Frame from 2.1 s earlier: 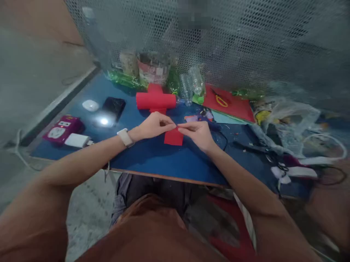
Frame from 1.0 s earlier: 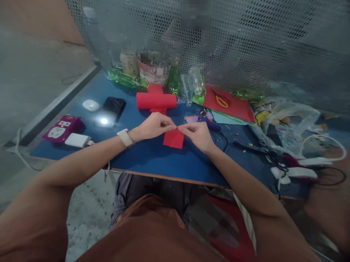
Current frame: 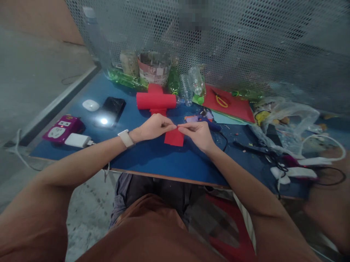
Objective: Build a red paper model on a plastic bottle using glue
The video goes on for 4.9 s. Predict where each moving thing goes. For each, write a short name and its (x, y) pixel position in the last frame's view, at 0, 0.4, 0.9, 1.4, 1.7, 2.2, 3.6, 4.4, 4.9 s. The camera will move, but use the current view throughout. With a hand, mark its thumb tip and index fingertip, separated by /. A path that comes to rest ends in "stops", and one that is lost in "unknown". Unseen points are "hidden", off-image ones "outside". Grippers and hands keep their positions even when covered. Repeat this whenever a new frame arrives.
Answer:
left hand: (176, 127)/(169, 134) (175, 129)/(173, 133) (177, 128)/(164, 133) (176, 131)/(174, 133) stops

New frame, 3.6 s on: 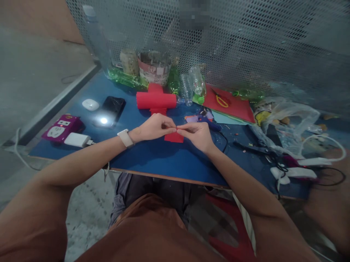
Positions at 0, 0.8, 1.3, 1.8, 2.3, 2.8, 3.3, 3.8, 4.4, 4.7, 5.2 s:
small red paper piece: (174, 136) (175, 134) (176, 133) (177, 130) (177, 129) (177, 130) (177, 128) (177, 128) (177, 129) (176, 131) (173, 138)
left hand: (175, 130)/(175, 132) (176, 130)/(175, 131) (177, 129)/(175, 132) (178, 128)/(175, 131) (178, 127)/(176, 130) (177, 128)/(176, 131) (176, 128)/(176, 130) (176, 130)/(176, 129) (177, 131)/(177, 129) (176, 134)/(177, 128) (176, 138)/(178, 132)
right hand: (174, 131)/(175, 128) (174, 130)/(175, 128) (175, 130)/(175, 127) (176, 129)/(176, 126) (177, 128)/(176, 127) (176, 129)/(176, 127) (176, 128)/(176, 128) (177, 127)/(177, 127) (175, 130)/(175, 130) (174, 130)/(175, 130) (173, 134)/(175, 135)

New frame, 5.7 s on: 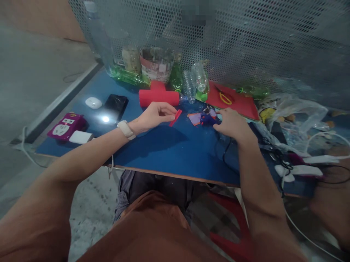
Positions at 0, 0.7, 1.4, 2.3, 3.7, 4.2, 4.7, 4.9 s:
purple and blue glue gun: (209, 117) (214, 109) (233, 95) (215, 107) (199, 120) (195, 124) stops
left hand: (178, 120)/(176, 115) (179, 119)/(175, 114) (176, 116)/(174, 110) (176, 118)/(175, 111) (174, 112)/(171, 110) stops
right hand: (213, 124)/(214, 114) (209, 118)/(213, 109) (223, 96)/(219, 104) (209, 111)/(209, 108) (226, 111)/(189, 123) (219, 113)/(187, 125) (221, 113)/(188, 129) (220, 114)/(188, 129)

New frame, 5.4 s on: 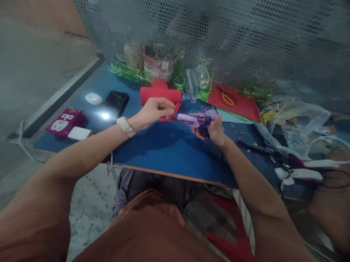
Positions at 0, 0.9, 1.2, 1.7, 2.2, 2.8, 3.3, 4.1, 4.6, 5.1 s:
small red paper piece: (174, 111) (175, 113) (175, 113) (175, 113) (175, 113) (175, 114) (175, 113) (181, 116) (184, 116) (187, 117)
purple and blue glue gun: (197, 122) (200, 120) (201, 119) (203, 117) (204, 117) (206, 113) (210, 115) (214, 112) stops
left hand: (176, 113)/(173, 110) (177, 114)/(174, 110) (177, 114)/(174, 110) (176, 114)/(174, 110) (177, 115)/(174, 111) (177, 115)/(175, 111) (179, 115)/(177, 111) (189, 116)/(179, 115) (185, 119)/(181, 117) (184, 120)/(182, 118)
right hand: (222, 113)/(189, 127) (227, 111)/(188, 123) (229, 110)/(193, 126) (230, 110)/(193, 123) (234, 109)/(192, 120) (232, 109)/(197, 120) (204, 122)/(208, 118) (172, 129)/(181, 121) (187, 118)/(190, 117) (190, 118)/(192, 117)

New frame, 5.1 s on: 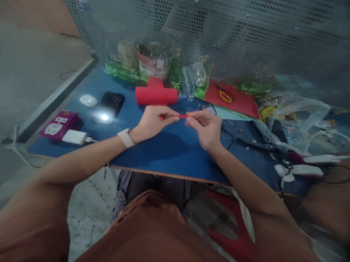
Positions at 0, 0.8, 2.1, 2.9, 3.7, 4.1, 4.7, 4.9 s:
small red paper piece: (183, 116) (184, 118) (183, 119) (178, 122) stops
left hand: (180, 119)/(178, 117) (180, 121)/(185, 119) (181, 122)/(179, 122) (180, 125)/(184, 124) (180, 124)/(183, 124) stops
right hand: (186, 117)/(188, 116) (187, 118)/(189, 116) (187, 120)/(190, 117) (184, 123)/(186, 121) (182, 124)/(187, 123) (181, 125)/(189, 124) (190, 116)/(190, 118) (189, 118)/(191, 121)

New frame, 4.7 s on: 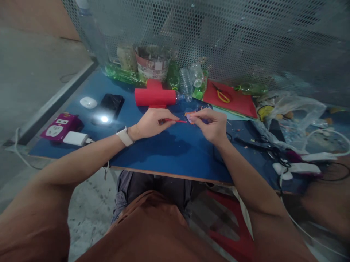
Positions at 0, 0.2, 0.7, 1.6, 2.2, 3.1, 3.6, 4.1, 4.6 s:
small red paper piece: (180, 122) (179, 122) (180, 123) (176, 133) (176, 133) (174, 135) (172, 138) stops
purple and blue glue gun: (206, 118) (206, 118) (206, 118) (206, 118) (206, 118) (206, 118) (206, 118) (206, 118) (206, 106)
red paper-covered bottle model: (155, 97) (155, 97) (155, 97) (155, 97) (155, 97) (155, 97) (155, 97) (157, 97) (163, 92)
left hand: (174, 121)/(178, 122) (175, 123)/(179, 123) (174, 122)/(179, 123) (174, 133)/(178, 135) (175, 134)/(178, 136) (173, 135)/(177, 138) (169, 120)/(172, 119) (149, 107)/(147, 90) (154, 107)/(151, 88)
right hand: (188, 117)/(188, 118) (188, 119)/(189, 121) (185, 124)/(183, 126) (208, 101)/(207, 105) (211, 100)/(210, 108) (209, 104)/(209, 104) (208, 100)/(208, 110) (208, 128)/(209, 120) (203, 117)/(204, 112)

